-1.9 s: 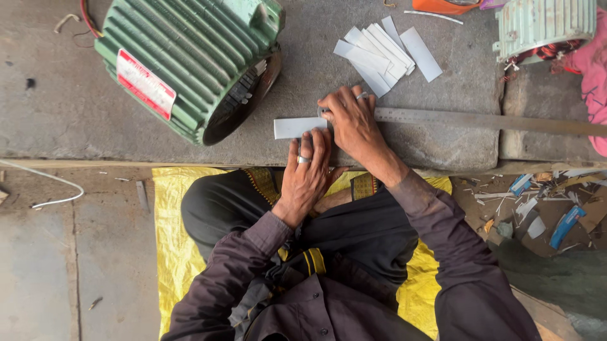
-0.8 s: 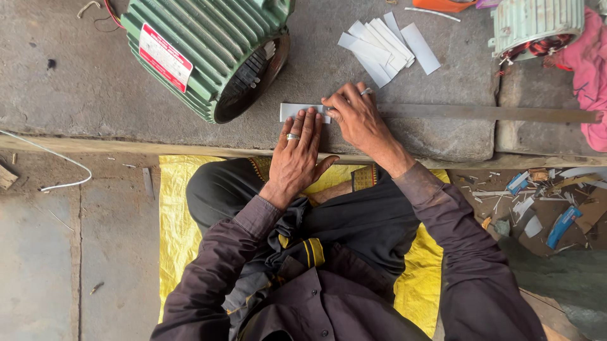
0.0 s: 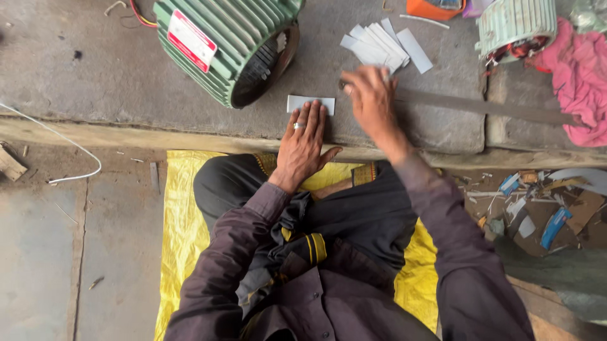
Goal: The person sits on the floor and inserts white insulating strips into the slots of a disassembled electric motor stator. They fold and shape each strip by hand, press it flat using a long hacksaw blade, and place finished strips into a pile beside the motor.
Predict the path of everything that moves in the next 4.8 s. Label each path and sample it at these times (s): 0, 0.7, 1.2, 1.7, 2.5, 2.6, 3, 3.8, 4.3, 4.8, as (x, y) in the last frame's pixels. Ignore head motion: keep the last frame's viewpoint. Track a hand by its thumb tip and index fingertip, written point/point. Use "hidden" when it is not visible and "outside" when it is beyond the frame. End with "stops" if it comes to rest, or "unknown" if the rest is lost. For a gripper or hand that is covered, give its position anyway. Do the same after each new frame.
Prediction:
long flat steel blade: (460, 103) (463, 105) (463, 105) (463, 105) (459, 111) (452, 110) stops
white insulating strip: (311, 104) (320, 135) (328, 163) (318, 139) (304, 108) (305, 109) (307, 120) (310, 110) stops
left hand: (342, 148)/(321, 105) (312, 128)/(314, 125) (330, 156)/(330, 146) (316, 130)/(318, 122) (341, 145)/(322, 114) (348, 150)/(323, 114) (353, 169)/(327, 127) (355, 150)/(331, 110) (338, 165)/(324, 122) (336, 161)/(320, 119)
right hand: (341, 95)/(342, 84) (327, 155)/(338, 131) (339, 151)/(340, 141) (352, 113)/(356, 100) (337, 107)/(336, 99) (333, 108)/(331, 97) (335, 124)/(331, 112) (336, 92)/(333, 86) (336, 119)/(332, 107) (337, 121)/(333, 111)

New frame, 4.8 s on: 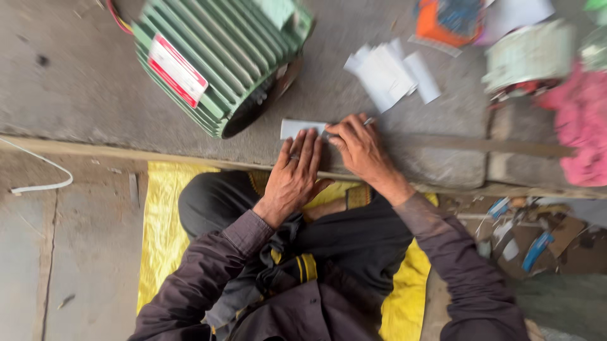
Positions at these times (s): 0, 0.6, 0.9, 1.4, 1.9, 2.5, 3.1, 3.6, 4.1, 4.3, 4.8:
long flat steel blade: (451, 142) (461, 134) stops
white insulating strip: (304, 129) (308, 138) (342, 195) (337, 203) (341, 214) (322, 214) (314, 212) (326, 224) (331, 224) stops
left hand: (330, 180)/(316, 136) (317, 164)/(323, 148) (339, 192)/(337, 181) (325, 209)/(327, 188) (324, 222)/(329, 196) (313, 215)/(319, 200) (296, 213)/(295, 199) (359, 195)/(364, 183) (386, 181)/(375, 176) (382, 182)/(371, 176) (360, 189)/(346, 185)
right hand: (333, 139)/(330, 128) (345, 172)/(346, 161) (349, 185)/(348, 174) (328, 211)/(331, 201) (322, 239)/(325, 212) (319, 221)/(327, 202) (303, 219)/(308, 198) (315, 231)/(323, 204) (319, 233)/(326, 207) stops

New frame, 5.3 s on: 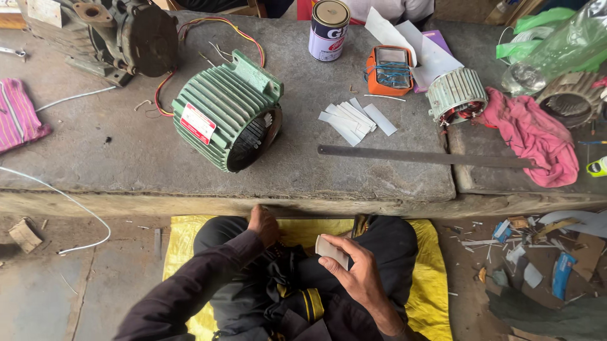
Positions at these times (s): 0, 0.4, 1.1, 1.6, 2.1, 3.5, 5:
white insulating strip: (332, 251) (330, 249) (327, 241) (316, 244) (316, 249) (296, 261) (328, 249)
left hand: (284, 231)/(265, 232) (280, 228)/(257, 230) (249, 213)/(242, 214) (304, 249)/(306, 238) (301, 248)/(303, 237) (287, 255)/(293, 243) (299, 252)/(300, 242)
right hand: (320, 260)/(324, 237) (320, 258)/(323, 236) (319, 244)/(320, 230) (311, 249)/(309, 233) (307, 253)/(309, 237) (297, 266)/(290, 247) (323, 239)/(315, 222)

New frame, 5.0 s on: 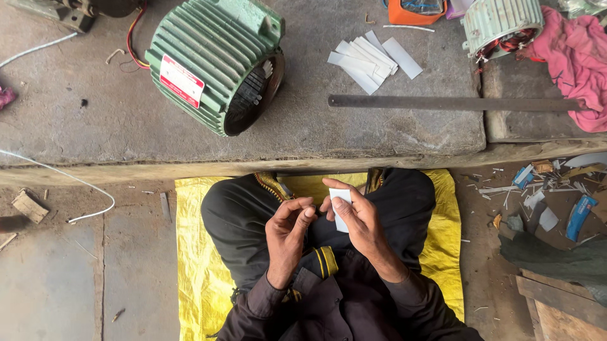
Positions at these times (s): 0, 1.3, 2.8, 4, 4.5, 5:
white insulating strip: (341, 208) (327, 210) (279, 123) (271, 121) stops
left hand: (311, 211)/(312, 201) (317, 224)/(310, 195) (238, 204)/(256, 180) unknown
right hand: (336, 199)/(326, 181) (322, 223)/(322, 200) (272, 124)/(273, 117) (261, 121)/(266, 110) (263, 126)/(282, 100) (263, 125)/(273, 110)

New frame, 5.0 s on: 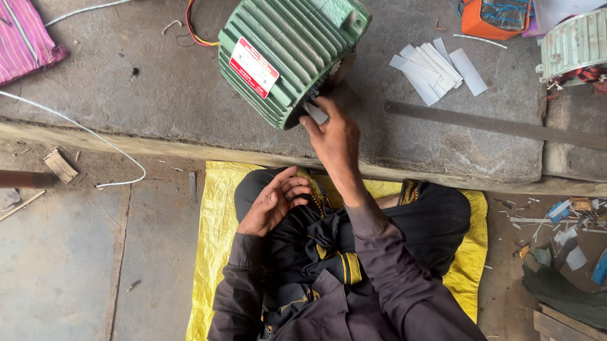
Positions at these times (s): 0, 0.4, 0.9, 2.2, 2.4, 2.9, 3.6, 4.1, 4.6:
left hand: (274, 193)/(297, 166) (277, 192)/(298, 166) (276, 193)/(299, 166) (198, 38)/(218, 33) (230, 52)/(236, 56) (238, 64)/(238, 56) (232, 53)/(243, 58) (238, 68)/(241, 53) (236, 65)/(241, 55)
right hand: (304, 118)/(316, 104) (309, 113)/(313, 108) (312, 117)/(316, 113) (307, 115)/(310, 111) (306, 114)/(314, 113) (303, 112)/(312, 113) (307, 119)/(315, 117) (306, 121)/(315, 109) (304, 120)/(305, 116)

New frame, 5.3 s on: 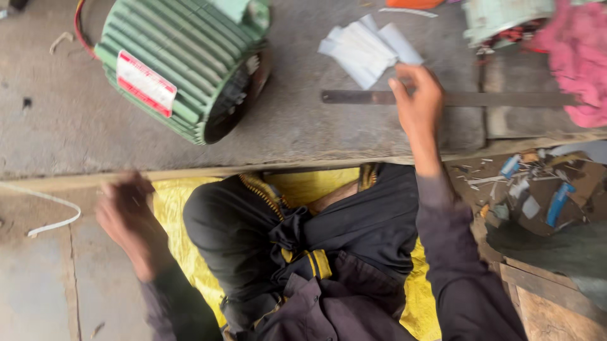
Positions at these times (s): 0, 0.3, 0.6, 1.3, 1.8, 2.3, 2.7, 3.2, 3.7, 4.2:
white insulating strip: (401, 45) (391, 43) (383, 37) (390, 74) (334, 206) (337, 217) (336, 221) (341, 227) (339, 224) (337, 220)
left hand: (102, 185)/(139, 180) (153, 237)/(181, 226) (184, 216)/(203, 206) (268, 200)/(280, 192) (323, 182)/(319, 176) (322, 186)/(322, 177) (326, 187)/(323, 172) (330, 188)/(326, 178) stops
right hand: (393, 84)/(399, 71) (393, 45)/(401, 29) (388, 41)/(400, 23) (401, 75)/(387, 84) (330, 177)/(329, 168) (330, 182)/(328, 175) (334, 182)/(333, 172) (337, 183)/(339, 176) (337, 185)/(339, 173) (340, 181)/(337, 174)

